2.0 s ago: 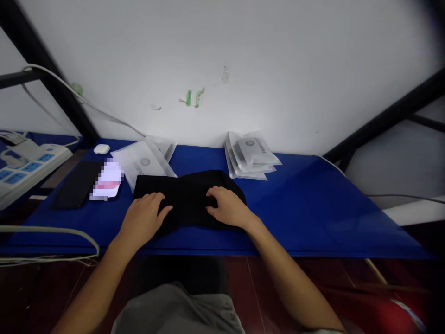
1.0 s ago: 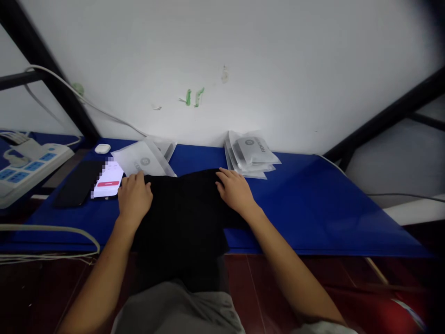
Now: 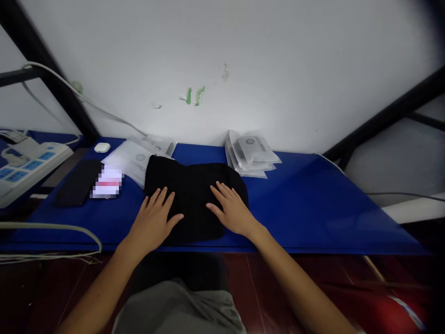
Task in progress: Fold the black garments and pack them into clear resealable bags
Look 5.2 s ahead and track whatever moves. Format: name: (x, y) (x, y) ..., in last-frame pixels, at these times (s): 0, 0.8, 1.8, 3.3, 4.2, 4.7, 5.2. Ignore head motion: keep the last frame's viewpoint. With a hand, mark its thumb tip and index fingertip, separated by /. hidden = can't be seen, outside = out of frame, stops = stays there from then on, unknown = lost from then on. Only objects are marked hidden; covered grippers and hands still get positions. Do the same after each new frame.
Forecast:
black fabric garment: (192, 199) (191, 200) (191, 202) (190, 192) (193, 188) (192, 188) (191, 199)
left hand: (179, 213)/(173, 192) (173, 212)/(169, 193) (159, 244)/(163, 228) (146, 215)/(153, 205) (157, 211)/(174, 198) (157, 203)/(167, 198) (148, 218)/(159, 212)
right hand: (207, 204)/(210, 186) (209, 205)/(209, 188) (209, 243)/(205, 229) (221, 209)/(216, 206) (222, 213)/(208, 200) (225, 209)/(211, 202) (235, 219)/(218, 213)

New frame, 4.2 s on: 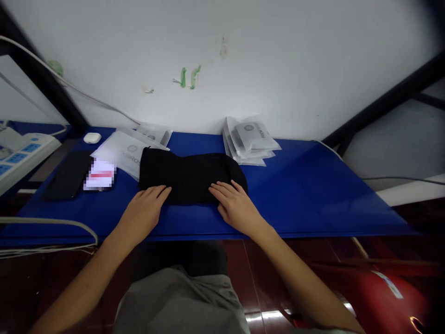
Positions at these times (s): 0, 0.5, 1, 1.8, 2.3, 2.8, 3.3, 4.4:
black fabric garment: (191, 178) (190, 177) (189, 188) (190, 185) (191, 185) (190, 185) (187, 187) (194, 191)
left hand: (155, 202)/(171, 189) (153, 194)/(164, 188) (144, 209)/(156, 203) (172, 195)/(169, 177) unknown
right hand: (220, 202)/(206, 189) (224, 198)/(210, 191) (234, 207)/(216, 202) (201, 187)/(202, 172) (205, 187)/(204, 170) (205, 186)/(203, 170) (205, 189)/(205, 173) (218, 192)/(214, 178)

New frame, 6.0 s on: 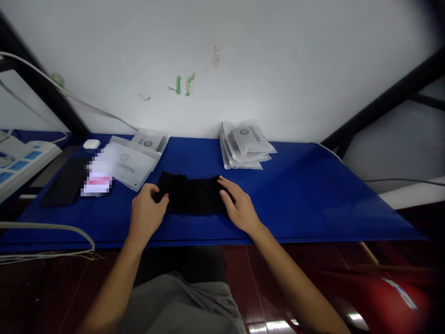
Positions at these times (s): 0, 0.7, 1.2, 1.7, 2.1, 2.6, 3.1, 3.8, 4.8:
black fabric garment: (193, 195) (217, 196) (211, 197) (206, 192) (199, 194) (203, 199) (201, 203) (203, 195) (204, 196)
frosted resealable bag: (126, 162) (126, 162) (126, 162) (126, 162) (126, 162) (126, 162) (126, 162) (126, 162) (140, 155)
left hand: (166, 194)/(160, 191) (222, 205)/(228, 185) (203, 200)/(202, 185) (190, 190)/(190, 176) (177, 191)/(177, 179) (173, 192)/(173, 182) (173, 193)/(174, 182) (171, 193)/(174, 183) (154, 173)/(158, 173)
right hand: (221, 191)/(215, 180) (238, 184)/(229, 176) (221, 198)/(226, 194) (224, 185)/(224, 177) (197, 190)/(200, 171) (204, 199)/(201, 182) (199, 213)/(194, 192) (199, 203)/(197, 181) unknown

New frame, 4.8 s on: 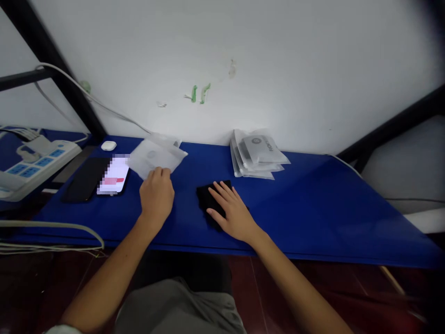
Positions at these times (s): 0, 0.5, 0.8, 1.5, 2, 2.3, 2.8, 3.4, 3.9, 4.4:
frosted resealable bag: (156, 159) (196, 175) (196, 172) (201, 171) (207, 173) (207, 174) (203, 170) stops
left hand: (166, 176)/(169, 176) (187, 188)/(185, 182) (201, 192)/(197, 192) (190, 186)/(191, 188) (194, 182)/(193, 184) (192, 172)/(192, 175) (192, 173)/(193, 175) (193, 175)/(194, 176) (195, 175)/(196, 176) (197, 175)/(197, 176)

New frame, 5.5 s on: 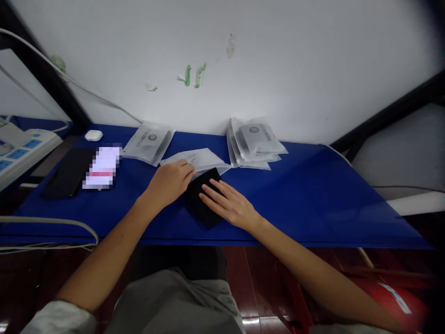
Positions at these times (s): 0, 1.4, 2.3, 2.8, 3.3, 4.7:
black fabric garment: (204, 197) (203, 183) (202, 186) (200, 192) (201, 190) hidden
frosted resealable bag: (197, 162) (177, 161) (182, 159) (181, 160) (184, 154) (189, 162)
left hand: (192, 171)/(193, 174) (184, 175)/(189, 181) (182, 173)/(188, 175) (184, 173)/(185, 176) (189, 179)/(194, 178) (177, 184)/(188, 183)
right hand: (213, 201)/(198, 197) (218, 192)/(199, 174) (207, 190)/(191, 182) (205, 195)/(189, 191) (204, 185)/(189, 178) unknown

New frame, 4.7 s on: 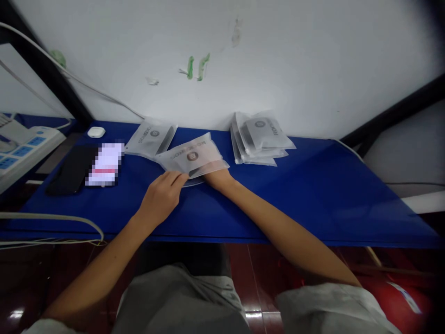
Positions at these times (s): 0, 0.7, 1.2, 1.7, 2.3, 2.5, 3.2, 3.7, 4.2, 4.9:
frosted resealable bag: (193, 158) (201, 159) (201, 162) (200, 163) (198, 167) (195, 168) (195, 169) (196, 170) (199, 170) (215, 173)
left hand: (181, 181)/(191, 179) (176, 179)/(180, 179) (177, 181)/(179, 178) (172, 184)/(180, 178) (172, 180)/(181, 178) (173, 175)/(181, 174) (169, 170)/(171, 165) (167, 170)/(171, 172) (164, 172)/(171, 175) (172, 177)/(178, 180)

